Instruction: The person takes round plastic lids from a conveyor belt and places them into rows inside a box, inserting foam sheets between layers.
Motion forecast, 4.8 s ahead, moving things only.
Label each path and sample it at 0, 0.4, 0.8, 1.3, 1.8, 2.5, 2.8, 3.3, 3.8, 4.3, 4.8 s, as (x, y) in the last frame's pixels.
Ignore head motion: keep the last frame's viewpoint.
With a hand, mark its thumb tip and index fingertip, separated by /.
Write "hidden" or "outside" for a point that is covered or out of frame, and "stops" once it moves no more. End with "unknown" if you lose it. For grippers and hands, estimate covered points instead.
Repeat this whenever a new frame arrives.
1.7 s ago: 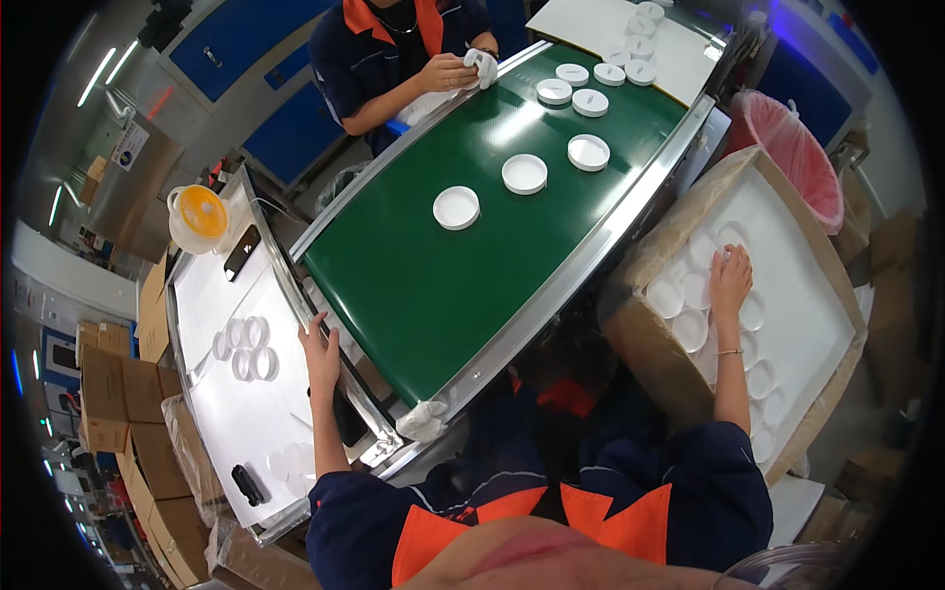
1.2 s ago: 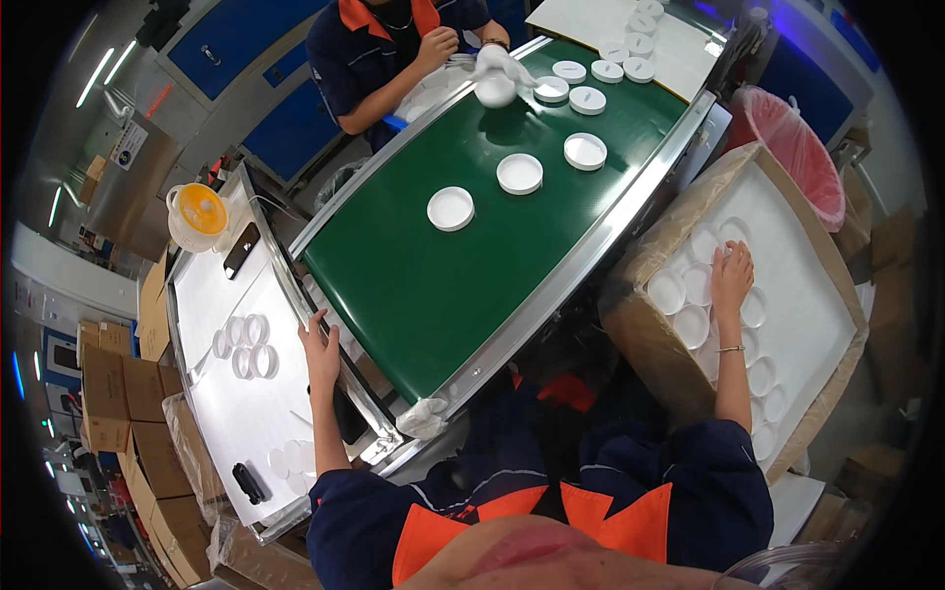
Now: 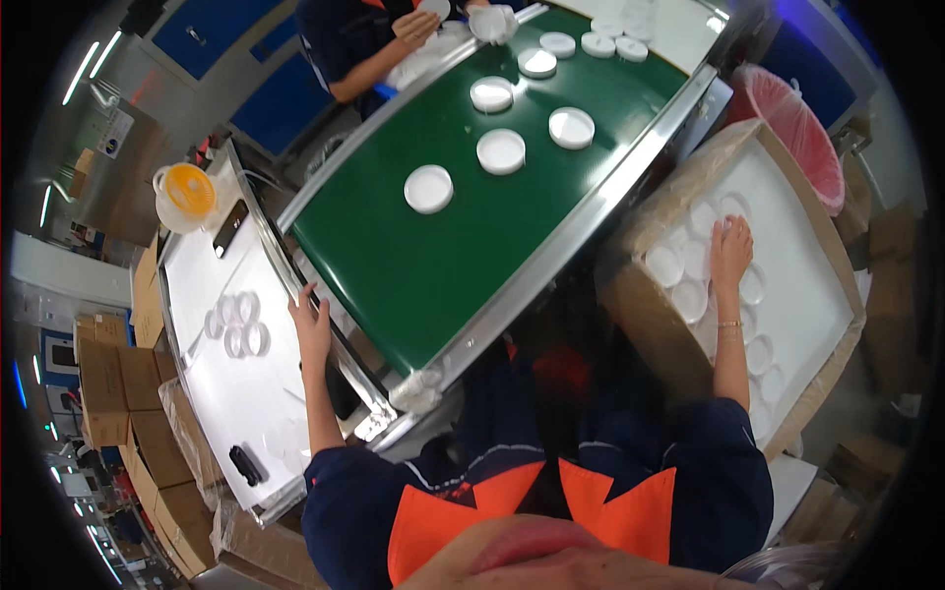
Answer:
bunch of white round plastic lids: (428, 189) (428, 189) (428, 189) (445, 205) (431, 213) (543, 210) (537, 205) (489, 158) (477, 153) (491, 156) (521, 189)
left hand: (322, 304)/(313, 286) (323, 306)/(311, 288) (391, 226)/(384, 201) (396, 192)/(396, 186) (391, 193)/(380, 192) (484, 207)/(481, 176) (474, 206)/(473, 194) (447, 155)/(442, 133) (453, 158)/(456, 124) (440, 168)/(462, 139) (474, 196)/(509, 162)
right hand: (716, 227)/(727, 220) (715, 228)/(726, 219) (706, 228)/(722, 215) (656, 249)/(662, 223) stops

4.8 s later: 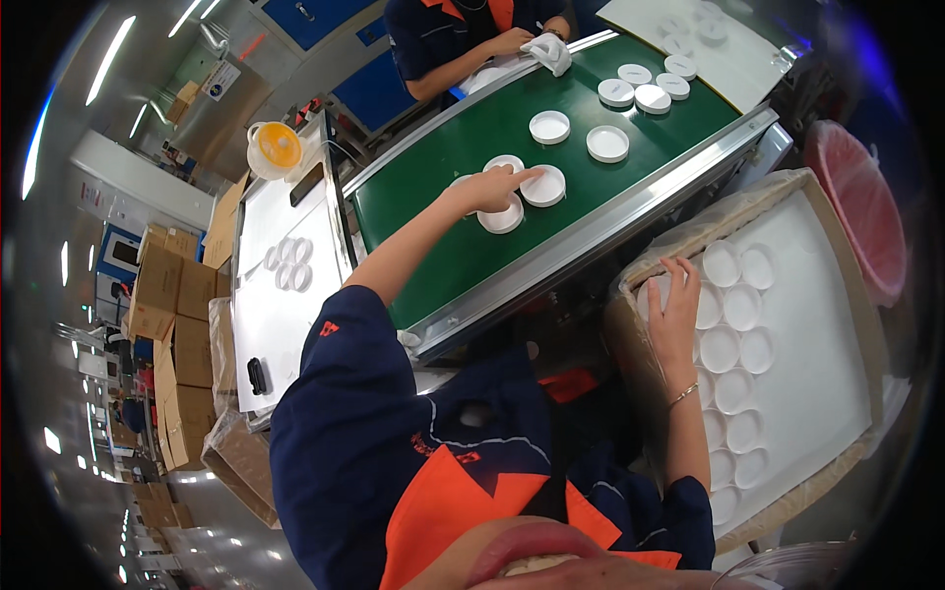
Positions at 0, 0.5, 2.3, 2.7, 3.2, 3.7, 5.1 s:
bunch of white round plastic lids: (502, 192) (499, 194) (455, 233) (477, 212) (600, 192) (659, 214) (791, 406)
left hand: (504, 198)/(543, 173) (501, 204)/(519, 191) (437, 245)/(449, 233) (456, 223)/(473, 207) (559, 184)/(605, 169) (603, 208)/(650, 196) (792, 411)/(800, 411)

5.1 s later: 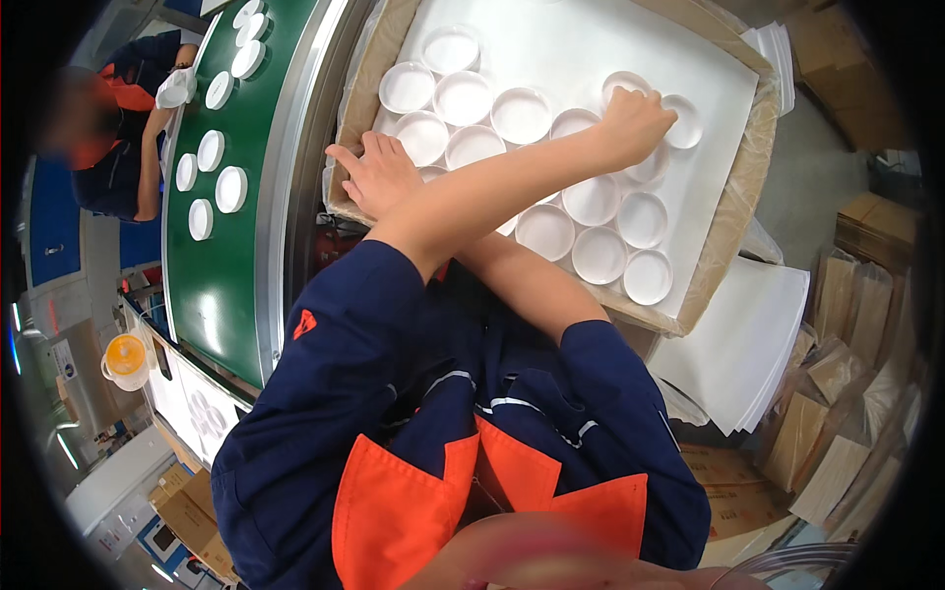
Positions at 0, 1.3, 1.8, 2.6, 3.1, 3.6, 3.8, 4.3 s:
bunch of white round plastic lids: (638, 124) (671, 153) (667, 192) (657, 202) stops
bunch of white round plastic lids: (207, 180) (207, 180) (207, 180) (211, 215) (213, 211) (213, 222) (213, 231) (213, 243)
left hand: (642, 129)/(652, 121) (684, 155)/(682, 147) (678, 237)/(694, 222) (236, 221)/(203, 215) (228, 201)/(205, 194) (223, 217)/(212, 211) (216, 230)/(213, 217) (212, 252)/(210, 230)

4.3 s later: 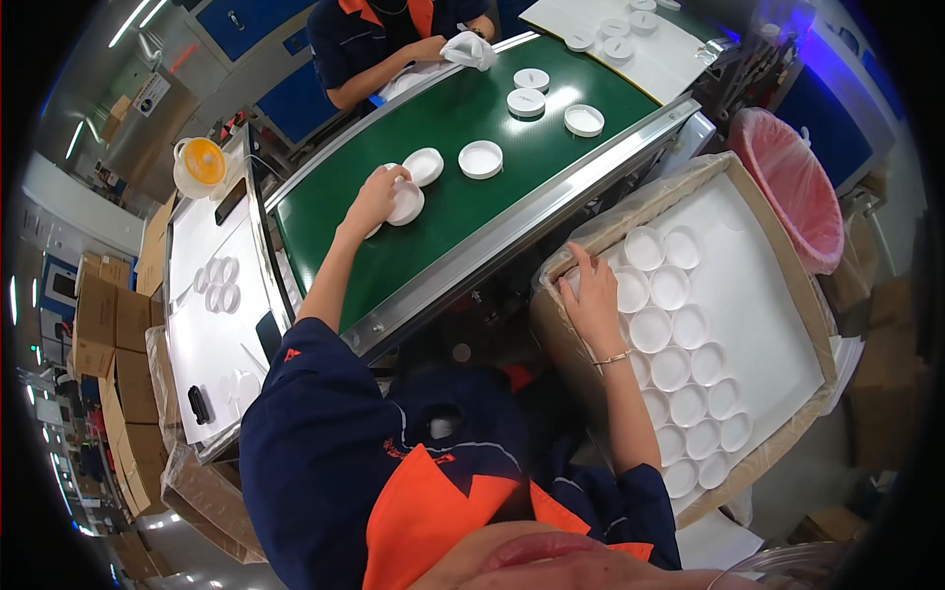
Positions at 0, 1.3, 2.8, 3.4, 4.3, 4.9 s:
bunch of white round plastic lids: (397, 190) (545, 209) (743, 299) (701, 251) (711, 254) (711, 254)
bunch of white round plastic lids: (480, 159) (480, 159) (480, 159) (480, 159) (433, 193) (506, 180)
left hand: (389, 195)/(407, 179) (507, 198)/(543, 199) (751, 314)/(745, 298) (693, 272)/(707, 246) (424, 181)/(420, 151) (511, 171)/(513, 156)

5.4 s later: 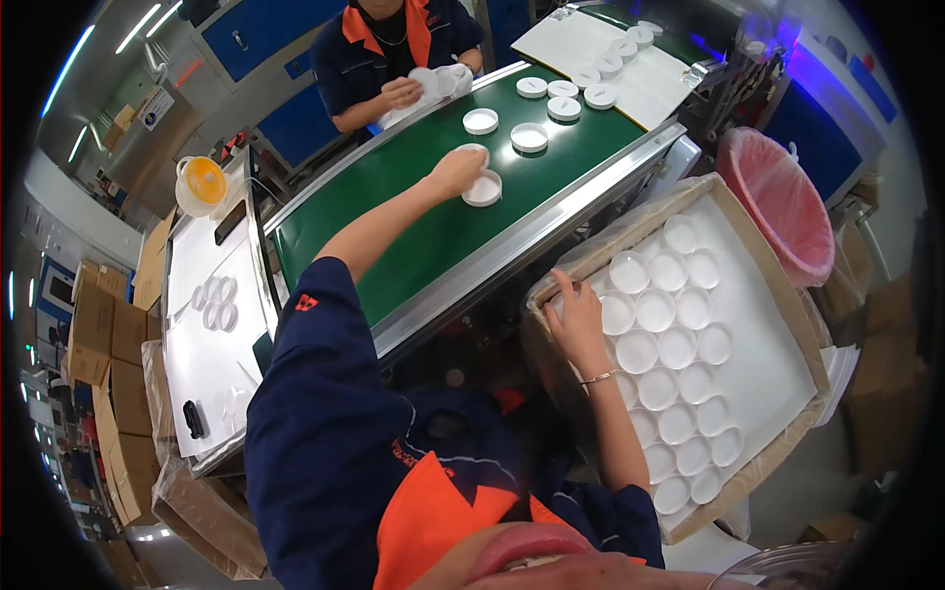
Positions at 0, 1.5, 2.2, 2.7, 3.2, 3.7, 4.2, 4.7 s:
bunch of white round plastic lids: (477, 174) (488, 146) (493, 157) (634, 234) (704, 281) (771, 382) (748, 394) (735, 362)
left hand: (484, 174)/(484, 166) (491, 159)/(509, 145) (498, 163)/(500, 138) (581, 215)/(613, 215) (668, 241)/(685, 230) (768, 388)/(786, 389) (752, 425)/(751, 421) (731, 368)/(746, 347)
right hand: (550, 307)/(557, 270) (549, 308)/(558, 270) (550, 309)/(559, 272) (555, 303)/(565, 279) (553, 301)/(570, 277) (532, 302)/(542, 270) (528, 299)/(539, 269) (538, 304)/(550, 273)

